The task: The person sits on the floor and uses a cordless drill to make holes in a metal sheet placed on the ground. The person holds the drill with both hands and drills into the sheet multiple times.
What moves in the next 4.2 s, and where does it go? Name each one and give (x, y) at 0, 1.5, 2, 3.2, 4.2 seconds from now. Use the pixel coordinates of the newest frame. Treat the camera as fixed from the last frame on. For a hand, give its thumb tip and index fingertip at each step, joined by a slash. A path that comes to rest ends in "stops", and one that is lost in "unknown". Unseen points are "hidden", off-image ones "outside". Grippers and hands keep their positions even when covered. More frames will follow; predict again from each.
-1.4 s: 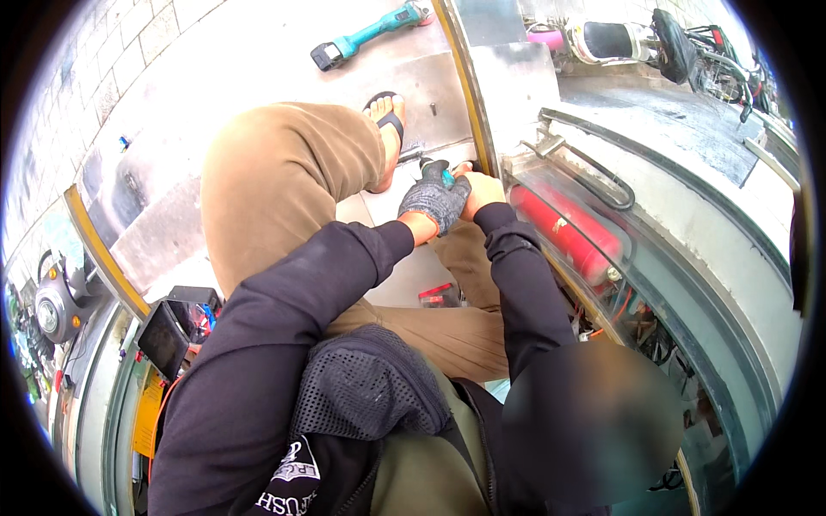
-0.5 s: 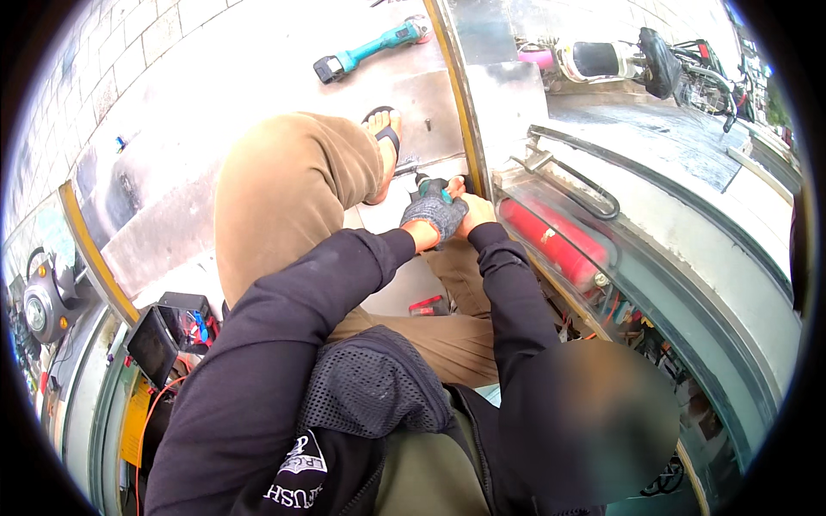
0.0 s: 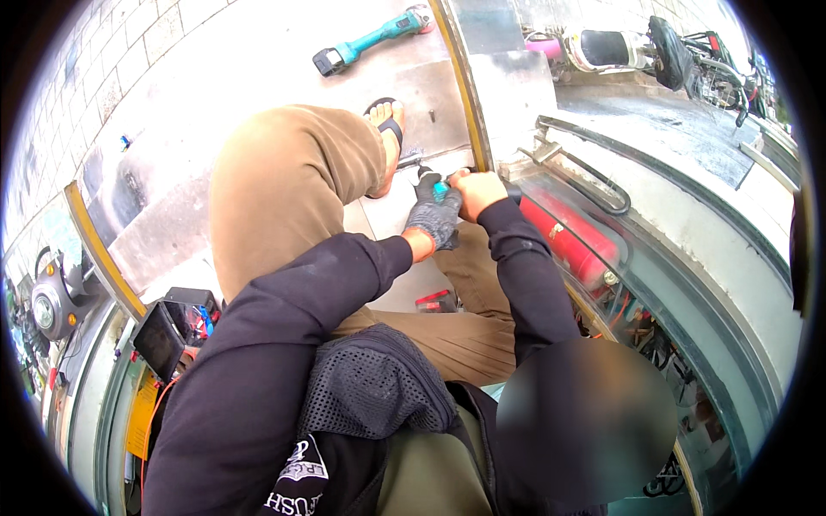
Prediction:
teal cordless drill: (439, 190) (434, 184) (463, 187) hidden hidden
loose grey knit work glove: (448, 240) (433, 226) (433, 235) stops
left hand: (469, 213)/(449, 186) (454, 313)/(452, 305) (443, 311)/(450, 305) (446, 300)/(445, 297) (448, 300)/(446, 297)
right hand: (457, 200)/(459, 190) (458, 183)/(456, 175) (451, 199)/(458, 198) unknown

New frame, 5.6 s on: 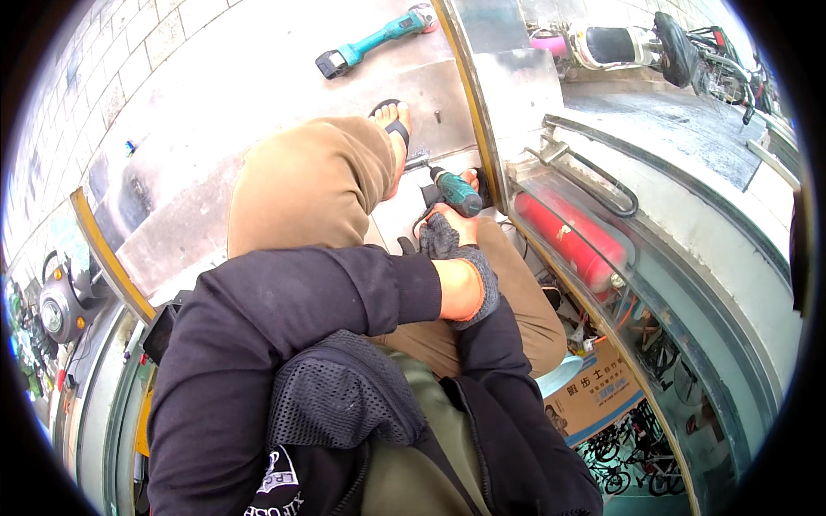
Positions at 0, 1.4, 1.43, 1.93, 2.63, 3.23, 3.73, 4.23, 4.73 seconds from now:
teal cordless drill: (457, 192) (476, 360) (477, 365) (458, 432) (461, 429) (467, 423) (477, 331) (469, 238) (445, 201)
loose grey knit work glove: (438, 237) hidden hidden hidden hidden hidden (419, 328) (415, 281) (390, 221)
left hand: (446, 306)/(448, 300) (498, 304)/(499, 316) (495, 310)/(497, 322) (486, 409)/(479, 409) (507, 422)/(497, 408) (510, 412)/(500, 419) (500, 253)/(500, 266) (471, 200)/(459, 196) (471, 221)/(448, 188)
right hand: (439, 201)/(447, 193) (433, 352)/(457, 308) (434, 354)/(454, 317) (418, 412)/(429, 400) (425, 403)/(441, 387) (431, 389)/(422, 380) (448, 337)/(452, 327) (448, 252)/(460, 245) (432, 222)/(444, 220)

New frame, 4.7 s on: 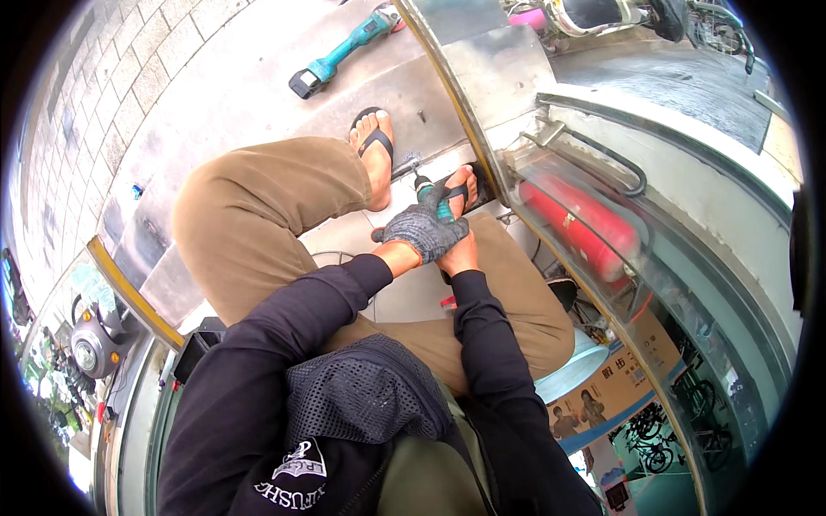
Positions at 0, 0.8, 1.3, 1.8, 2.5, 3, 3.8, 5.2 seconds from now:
loose grey knit work glove: (381, 235) (382, 228) (379, 225) (378, 221) (378, 217) hidden hidden hidden
left hand: (463, 225)/(438, 192) (460, 219)/(440, 193) (457, 215)/(439, 192) (454, 211)/(439, 188) (457, 205)/(441, 183) (451, 201)/(427, 183) (458, 211)/(433, 190) (454, 208)/(432, 186)

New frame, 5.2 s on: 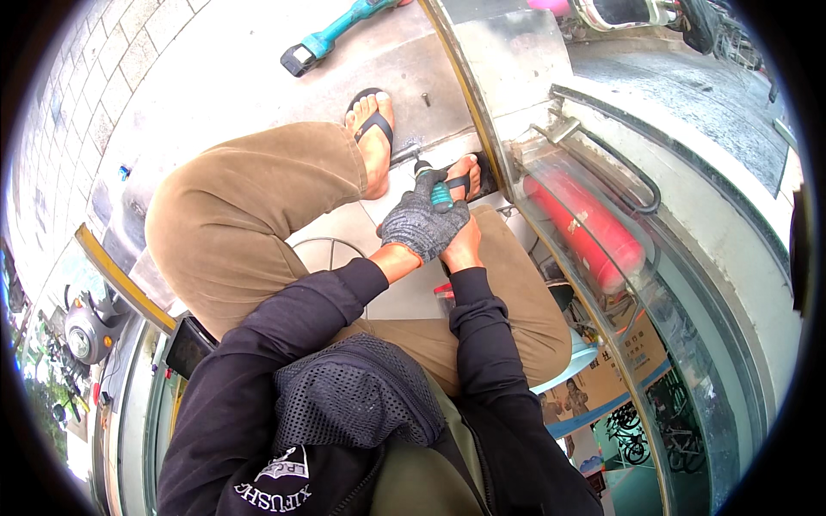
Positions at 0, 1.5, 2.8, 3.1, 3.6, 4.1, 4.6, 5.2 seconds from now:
loose grey knit work glove: hidden (442, 256) hidden hidden (417, 272) (439, 286) (441, 275) (443, 263)
left hand: (459, 207)/(435, 180) (444, 205)/(418, 183) (468, 206)/(448, 180) (447, 206)/(425, 189) (475, 220)/(461, 181) (447, 200)/(419, 181) (459, 202)/(433, 174) (435, 195)/(419, 188)
right hand: (423, 217)/(442, 213) (448, 213)/(454, 202) (426, 216)/(442, 208) (442, 207)/(454, 196) (429, 207)/(438, 200) (452, 209)/(458, 194) (452, 206)/(462, 193) (433, 209)/(443, 194)

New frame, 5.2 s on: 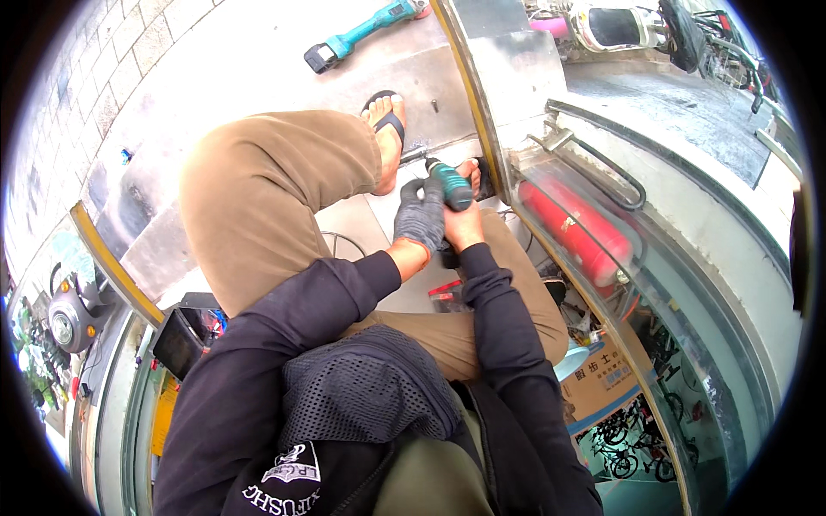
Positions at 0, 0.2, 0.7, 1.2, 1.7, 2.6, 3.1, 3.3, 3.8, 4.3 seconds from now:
teal cordless drill: (450, 186) (442, 210) (473, 274) (418, 370) (416, 381) (442, 319) (461, 222) (453, 215) (444, 207) (443, 205)
loose grey knit work glove: (447, 255) (427, 249) (461, 203) hidden hidden hidden hidden hidden hidden hidden
left hand: (443, 190)/(426, 185) (435, 209)/(426, 209) (472, 160)/(483, 191) (461, 312)/(460, 314) (471, 332)/(466, 338) (468, 252)/(474, 263) (451, 178)/(466, 192) (453, 181)/(453, 195) (440, 176)/(446, 192) (442, 174)/(446, 188)
right hand: (438, 205)/(448, 192) (456, 218)/(466, 208) (448, 279)/(450, 269) (420, 362)/(438, 359) (418, 366)/(440, 365) (426, 342)/(445, 330) (444, 241)/(450, 237) (436, 230)/(441, 230) (431, 218)/(437, 210) (430, 215)/(435, 208)

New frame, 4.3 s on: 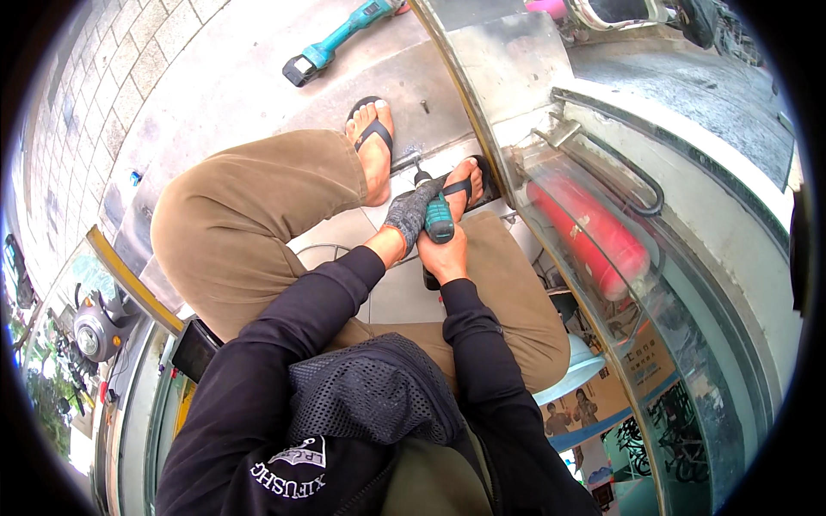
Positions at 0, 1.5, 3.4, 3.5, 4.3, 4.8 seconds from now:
teal cordless drill: (438, 214) (435, 210) (433, 196) (440, 201) (424, 193) (432, 181)
left hand: (433, 182)/(440, 195) (429, 177)/(437, 192) (412, 185)/(404, 198) (406, 188)/(392, 192) outside outside
right hand: (423, 227)/(429, 217) (422, 222)/(425, 222) (415, 208)/(429, 192) (415, 203)/(425, 191) (440, 184)/(443, 179) (403, 190)/(407, 188)

